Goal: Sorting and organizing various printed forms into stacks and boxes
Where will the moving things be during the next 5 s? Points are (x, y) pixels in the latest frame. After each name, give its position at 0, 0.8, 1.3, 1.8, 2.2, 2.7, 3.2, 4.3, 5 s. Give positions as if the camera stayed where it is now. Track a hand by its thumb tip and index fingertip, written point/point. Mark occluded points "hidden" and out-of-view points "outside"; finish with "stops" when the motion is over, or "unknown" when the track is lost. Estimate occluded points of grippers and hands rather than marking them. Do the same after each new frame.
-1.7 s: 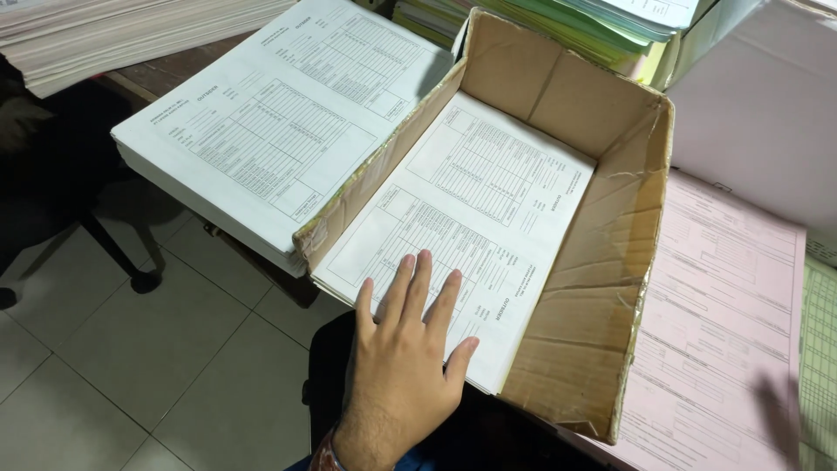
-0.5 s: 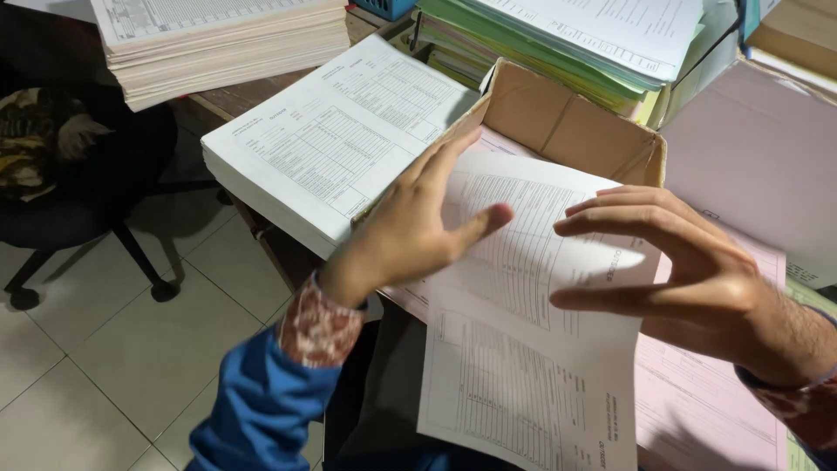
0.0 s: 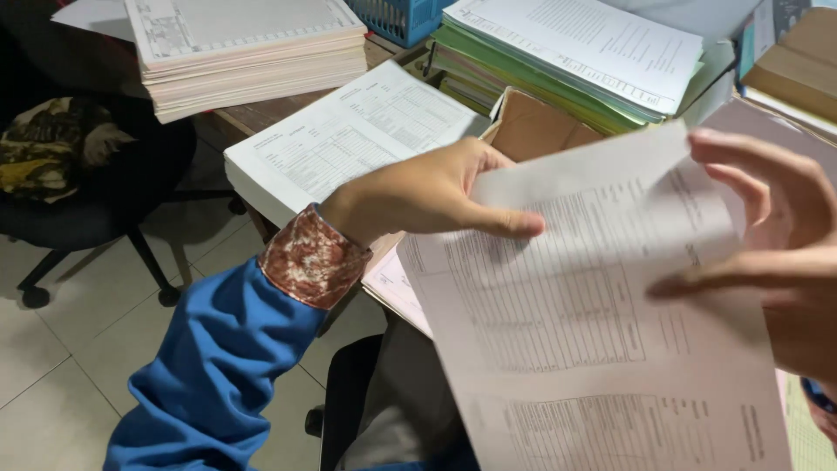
white form with two tables: (608, 347) (327, 104) (345, 136) (348, 143) (347, 141) (348, 140) (505, 163) stops
pink four-panel form: (395, 281) (395, 281) (395, 281) (395, 281) (395, 281) (395, 281) (395, 281) (512, 275) (808, 342)
left hand: (534, 223)/(530, 227) (260, 167)/(183, 125) (253, 154)/(222, 125) (259, 142)/(245, 135) (249, 132)/(247, 133) (239, 130)/(250, 128) unknown
right hand: (654, 313)/(661, 269) (479, 61)/(481, 23) (472, 103)/(458, 67) (478, 152)/(442, 80) (475, 148)/(433, 83) (475, 154)/(432, 92) (493, 116)/(449, 56) (605, 224)/(585, 206) outside

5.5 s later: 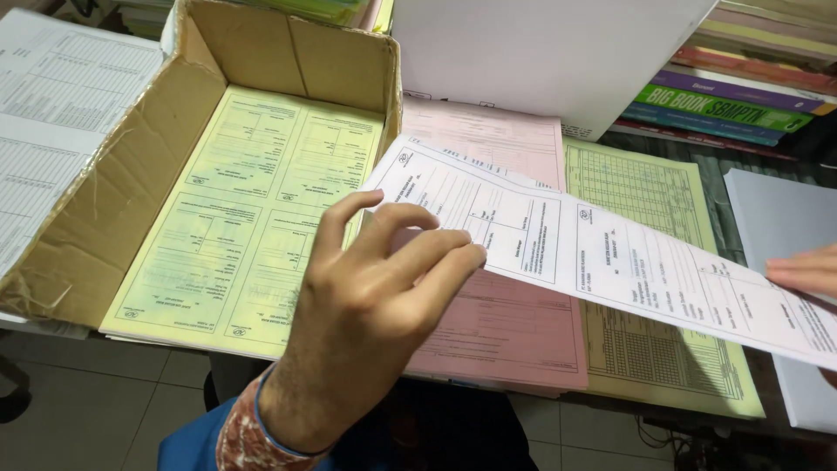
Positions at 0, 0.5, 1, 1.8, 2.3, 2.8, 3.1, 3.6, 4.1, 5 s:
pink four-panel form: (575, 246) (602, 288) (498, 240) (474, 227) (473, 228) (469, 227) (474, 225) (479, 224) stops
left hand: (463, 240)/(469, 250) (431, 239)/(475, 201) (497, 391)/(516, 327) (443, 370)/(438, 300) (443, 373)/(432, 293) (442, 383)/(405, 269) (410, 389)/(392, 242) (369, 389)/(401, 244) (373, 375)/(402, 250) (583, 372)/(608, 360)
right hand: (790, 325)/(766, 264) outside/(694, 438) (521, 378)/(524, 372) (553, 392)/(545, 282) (557, 398)/(547, 283) (600, 316)/(587, 223) (578, 228)/(570, 168) (605, 190)/(584, 153) (596, 86)/(604, 92) (609, 89)/(592, 96)

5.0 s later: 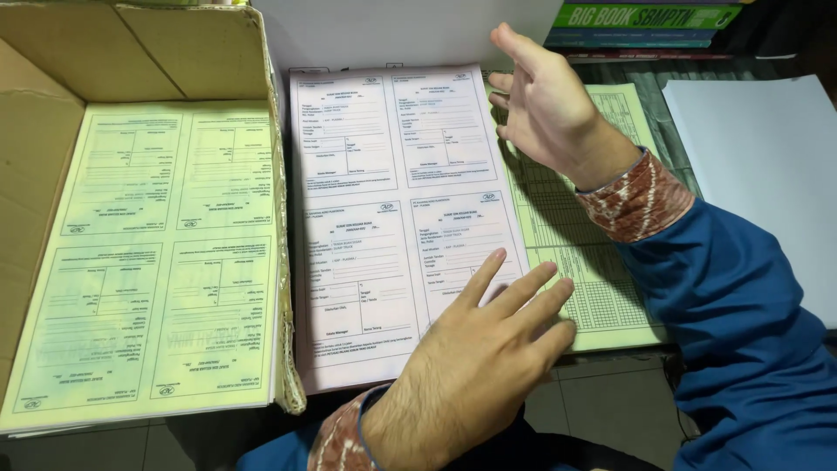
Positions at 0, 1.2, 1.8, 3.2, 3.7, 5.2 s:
pink four-panel form: (403, 209) (422, 208) stops
yellow four-panel form: (121, 257) (121, 257) (128, 269) (780, 144) (715, 205) (618, 205)
right hand: (506, 25)/(501, 34) (508, 32)/(501, 4) (301, 255)/(260, 225) outside (745, 288)/(723, 310) (647, 85)/(631, 61)

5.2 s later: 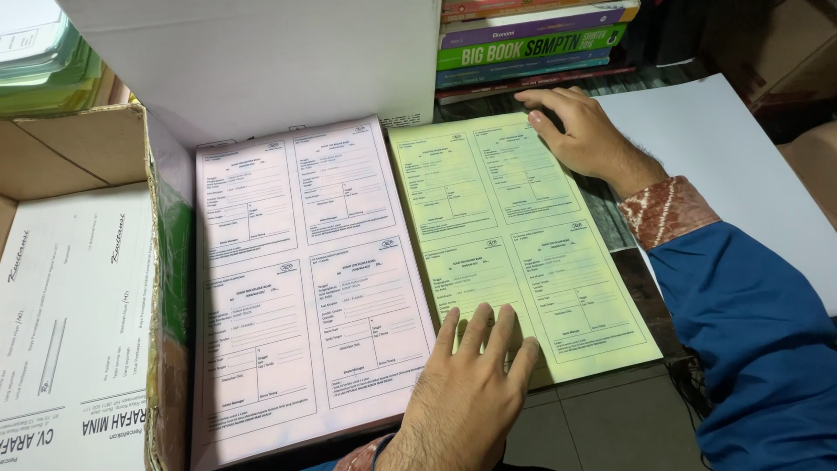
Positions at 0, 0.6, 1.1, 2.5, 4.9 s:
yellow four-panel form: (517, 238) (514, 238) (514, 237) (500, 247) (199, 445)
left hand: (499, 420)/(524, 339) (498, 408)/(520, 335) (501, 400)/(520, 334) (623, 364)/(650, 345) (74, 458)/(20, 440)
right hand: (534, 116)/(518, 95) (536, 118)/(517, 97) (538, 119)/(517, 97) (539, 124)/(522, 99) (84, 369)/(87, 356)

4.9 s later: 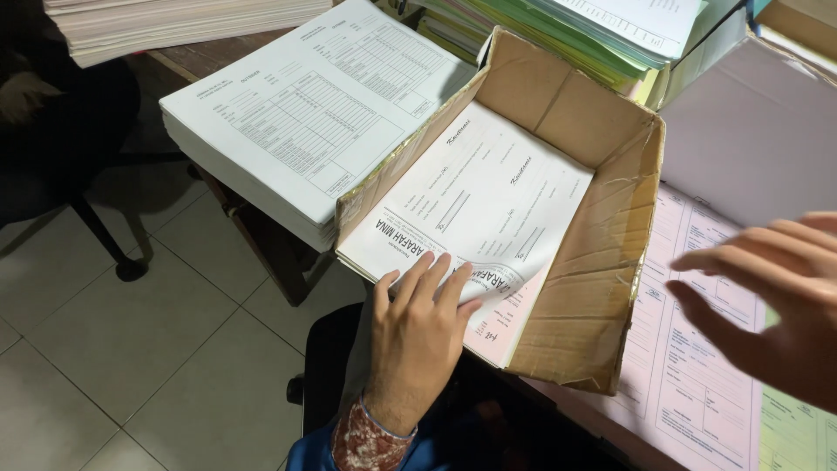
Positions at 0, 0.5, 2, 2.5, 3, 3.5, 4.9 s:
white CV. Arafah Mina receipt sheet: (473, 209) (445, 238) (287, 51) (328, 100) (322, 118) stops
left hand: (476, 302)/(469, 265) (390, 413)/(332, 377) (70, 7)/outside (142, 79)/(153, 59) (164, 83)/(176, 80) (164, 86)/(184, 83) (306, 181)/(257, 114)
right hand: (640, 283)/(648, 276) (518, 246)/(525, 256) outside outside (460, 89)/(405, 17) (455, 83)/(402, 27) (454, 101)/(411, 34)

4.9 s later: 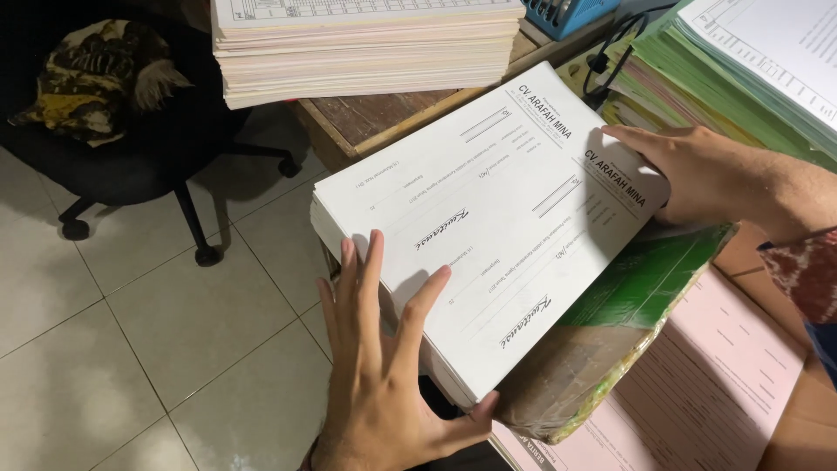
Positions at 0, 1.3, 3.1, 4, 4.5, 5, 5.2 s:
white CV. Arafah Mina receipt sheet: (487, 222) (503, 205) stops
pink form with black title label: (680, 392) (683, 421) outside outside outside outside outside
left hand: (507, 403)/(446, 268) outside outside outside outside outside outside
right hand: (642, 223)/(604, 129) (762, 249)/(751, 125) unknown

